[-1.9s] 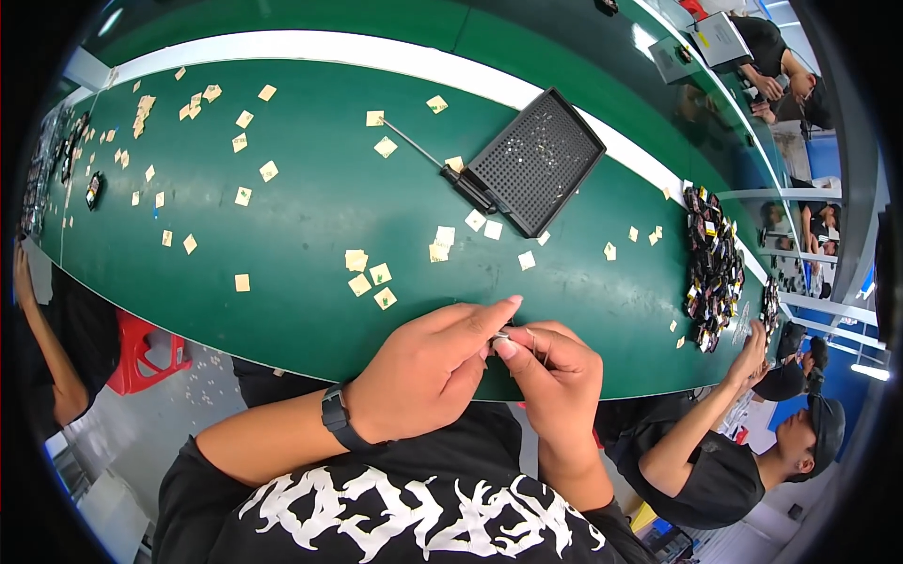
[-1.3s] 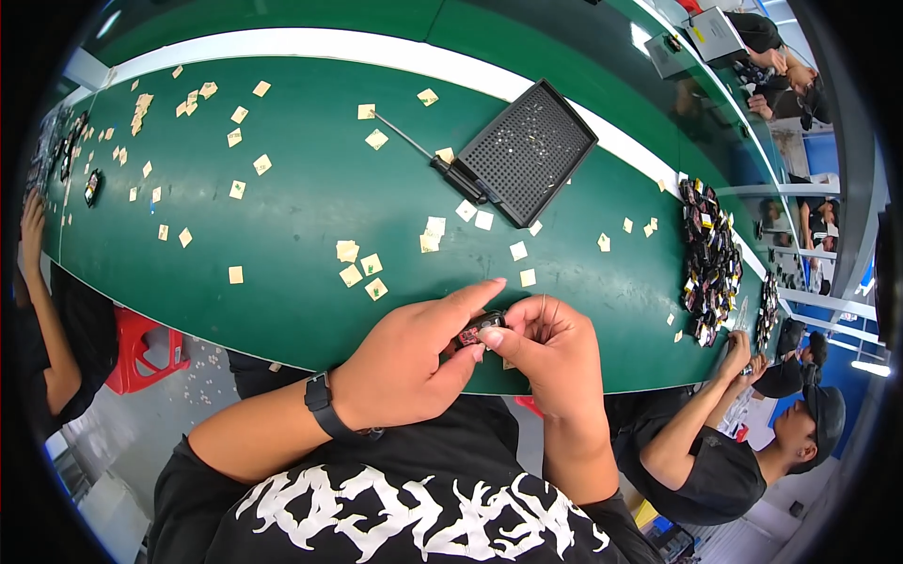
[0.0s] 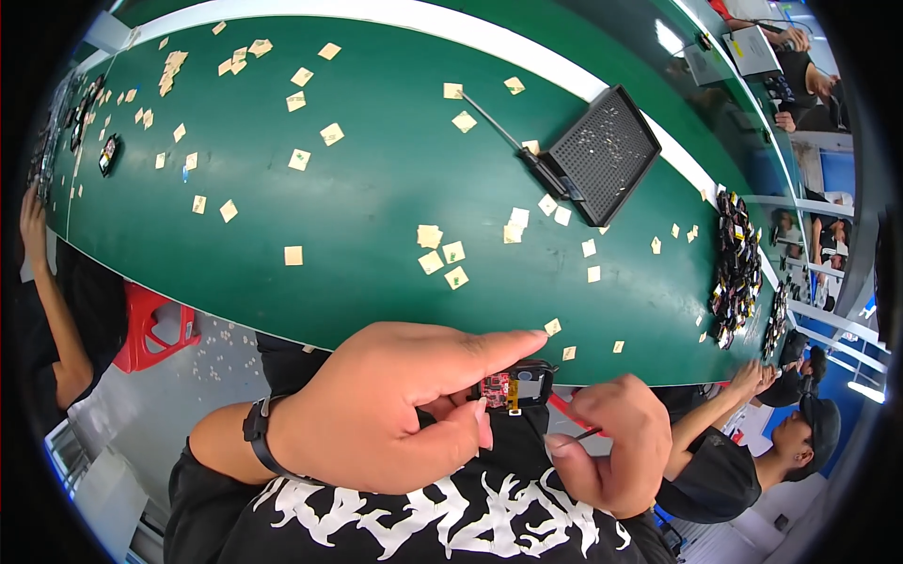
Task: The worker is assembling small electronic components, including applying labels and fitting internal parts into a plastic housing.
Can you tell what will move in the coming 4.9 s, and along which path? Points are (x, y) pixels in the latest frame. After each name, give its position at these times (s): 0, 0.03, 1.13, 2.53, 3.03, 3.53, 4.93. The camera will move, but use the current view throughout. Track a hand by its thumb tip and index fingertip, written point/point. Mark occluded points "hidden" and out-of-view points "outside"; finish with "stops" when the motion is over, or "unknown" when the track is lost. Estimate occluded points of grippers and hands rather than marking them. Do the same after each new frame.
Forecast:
black plastic housing with circuit board: (514, 386) (508, 386) (379, 377) (99, 143) stops
black plastic housing with circuit board: hidden hidden hidden hidden (695, 242) (525, 317) (466, 277)
thin metal tweezers: (584, 434) (578, 437) (393, 413) hidden hidden (531, 426) (522, 314)
left hand: (459, 403)/(539, 342) (454, 401)/(535, 340) (339, 393)/(392, 324) (100, 190)/(86, 166) outside (501, 303)/(512, 264) (465, 296)/(484, 236)
right hand: (529, 433)/(569, 404) (525, 438)/(562, 410) (437, 426)/(411, 397) (707, 212)/(712, 211) (692, 268)/(706, 259) (539, 353)/(550, 346) (514, 317)/(526, 283)

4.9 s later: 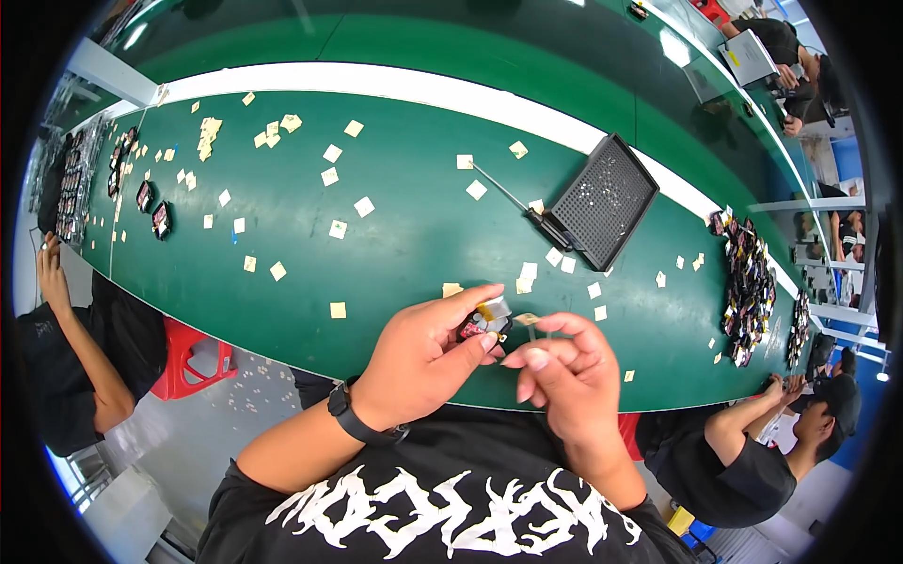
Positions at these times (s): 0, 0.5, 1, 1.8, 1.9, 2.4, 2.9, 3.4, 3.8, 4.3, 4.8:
black plastic housing with circuit board: (485, 323) (479, 332) (484, 329) (487, 330) (488, 331) (491, 329) (491, 337) (499, 341) (228, 259) (181, 225) (172, 234)
black plastic housing with circuit board: hidden hidden hidden hidden hidden hidden hidden hidden hidden (721, 226) (480, 337)
thin metal tweezers: (535, 352) (520, 352) (545, 359) hidden hidden hidden (549, 335) (551, 329) hidden hidden hidden
left hand: (485, 339)/(500, 286) (473, 339)/(497, 284) (472, 338)/(496, 290) (477, 349)/(509, 310) (477, 350)/(510, 310) (482, 341)/(502, 307) (484, 349)/(509, 313) (484, 358)/(514, 316) (222, 260)/(225, 240) (177, 228)/(167, 210) (472, 344)/(494, 293)
right hand: (528, 356)/(538, 326) (523, 350)/(503, 325) (506, 357)/(509, 340) (506, 329)/(520, 317) (507, 327)/(524, 316) (523, 335)/(521, 322) (505, 341)/(496, 336) (502, 344)/(500, 339) (718, 259)/(734, 239) (730, 243)/(726, 210) (490, 368)/(486, 312)

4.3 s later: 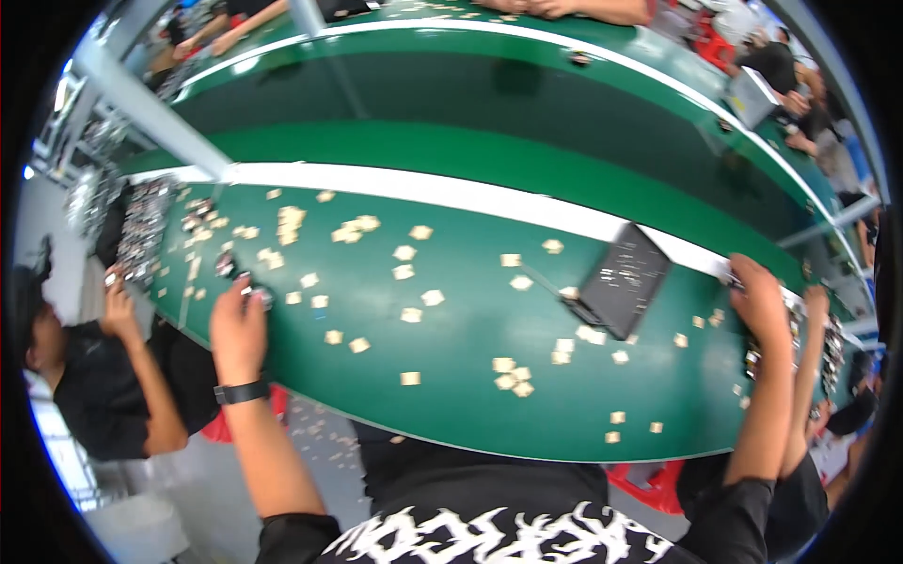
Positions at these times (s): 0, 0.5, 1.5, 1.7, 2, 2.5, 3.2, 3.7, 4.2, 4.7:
black plastic housing with circuit board: (732, 278) (520, 397) (510, 381) (508, 380) stops
thin metal tweezers: hidden hidden (553, 425) (550, 424) (540, 404) (540, 401) (539, 397) (543, 383) (558, 384) (547, 384)
left hand: (252, 297)/(241, 279) (514, 403)/(532, 363) (496, 385)/(511, 360) (493, 385)/(510, 360) (489, 382)/(508, 361) (491, 380)/(510, 359) (491, 378)/(511, 358) (492, 385)/(508, 356) stops
right hand: (742, 292)/(735, 261) (528, 421)/(524, 376) (524, 398)/(538, 400) (519, 397)/(535, 399) (518, 401)/(537, 400) (521, 404)/(540, 405) (526, 401)/(543, 394) (515, 389)/(520, 391) (519, 392)/(524, 386) (513, 391)/(513, 388)

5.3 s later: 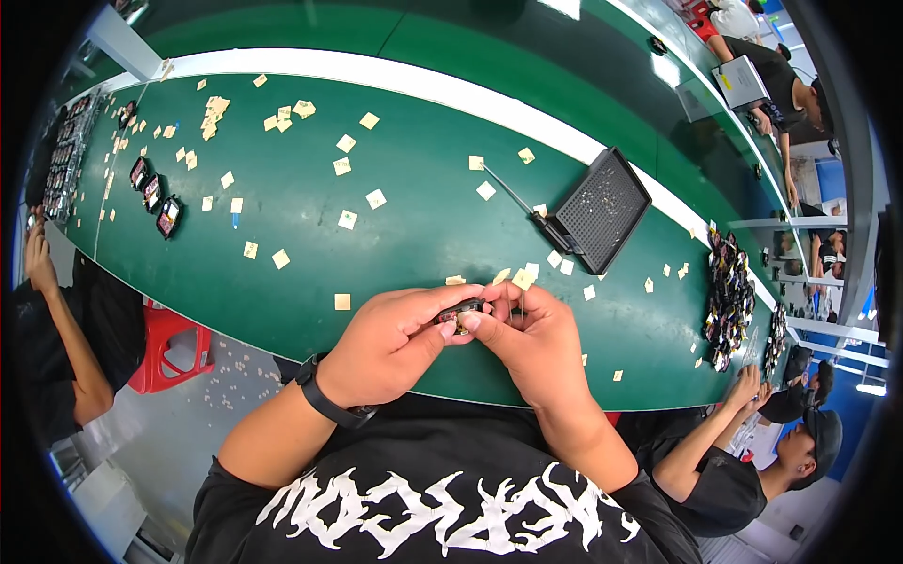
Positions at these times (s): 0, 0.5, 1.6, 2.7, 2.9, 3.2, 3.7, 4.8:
black plastic housing with circuit board: (463, 314) (468, 312) (475, 333) (156, 245) (138, 249) stops
black plastic housing with circuit board: hidden hidden hidden hidden hidden hidden (683, 276) (377, 324)
left hand: (448, 326)/(479, 290) (459, 324)/(474, 290) (453, 328)/(488, 306) (147, 250)/(145, 241) (130, 242)/(124, 239) (137, 234)/(123, 226) (385, 317)/(386, 291) (356, 323)/(359, 310)
right hand: (464, 318)/(473, 303) (481, 318)/(480, 301) (611, 320)/(609, 322) (708, 266)/(712, 243) (707, 261)/(705, 254) (709, 270)/(710, 263) (693, 302)/(698, 287) (490, 380)/(501, 361)

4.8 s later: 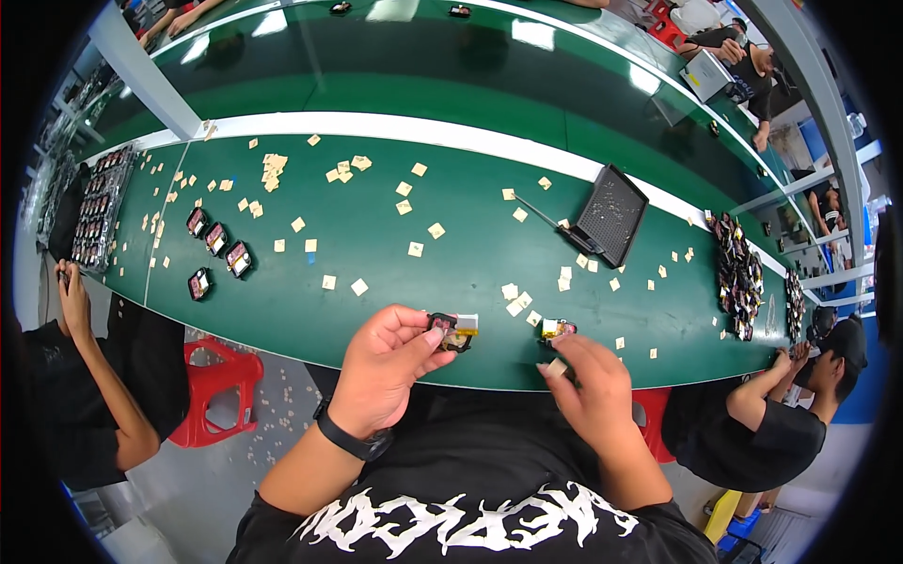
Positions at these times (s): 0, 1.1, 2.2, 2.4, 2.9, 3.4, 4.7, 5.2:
black plastic housing with circuit board: (450, 331) (431, 318) (446, 345) (446, 345) (447, 337) (444, 340) (434, 340) (454, 342)
thin metal tweezers: hidden (483, 375) (493, 354) (510, 354) (504, 346) (494, 344) (595, 360) hidden
left hand: (432, 332)/(433, 322) (427, 325)/(420, 310) (443, 348)/(449, 323) (445, 346)/(450, 328) (445, 349)/(456, 325) (439, 354)/(452, 327) (443, 343)/(443, 327) (437, 362)/(466, 325)
right hand: (547, 370)/(555, 349) (453, 342)/(466, 340) (469, 350)/(470, 329) (472, 359)/(473, 354) (465, 351)/(466, 341) (460, 347)/(464, 343) (566, 366)/(576, 326) (562, 363)/(571, 320)

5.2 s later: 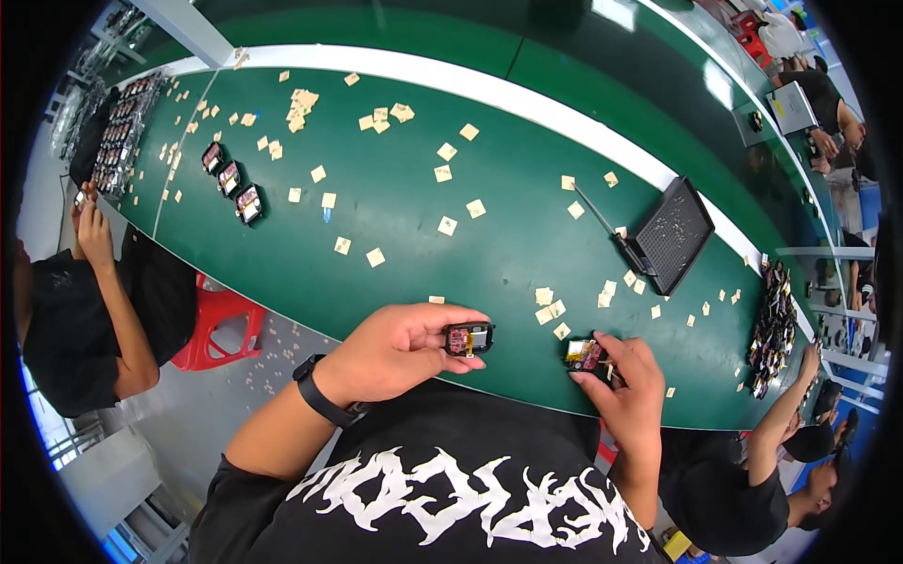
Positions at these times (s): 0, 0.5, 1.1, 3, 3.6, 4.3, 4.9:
black plastic housing with circuit board: (468, 338) (450, 331) (288, 188) (279, 187) stops
black plastic housing with circuit board: (587, 355) (588, 356) (544, 362) (505, 341) (508, 367) (519, 366) (521, 366)
thin metal tweezers: hidden hidden hidden (529, 360) (544, 398) (554, 404) (564, 385)
left hand: (445, 355)/(485, 321) (438, 343)/(461, 306) (311, 198)/(297, 164) (505, 351)/(519, 327) (498, 373)/(527, 353) (500, 370)/(532, 342) (498, 375)/(528, 341)
right hand: (576, 378)/(599, 338) (576, 378)/(599, 338) (533, 382)/(558, 332) (533, 369)/(547, 362) (520, 404)/(517, 375) (529, 395)/(531, 383) (529, 381)/(533, 369)

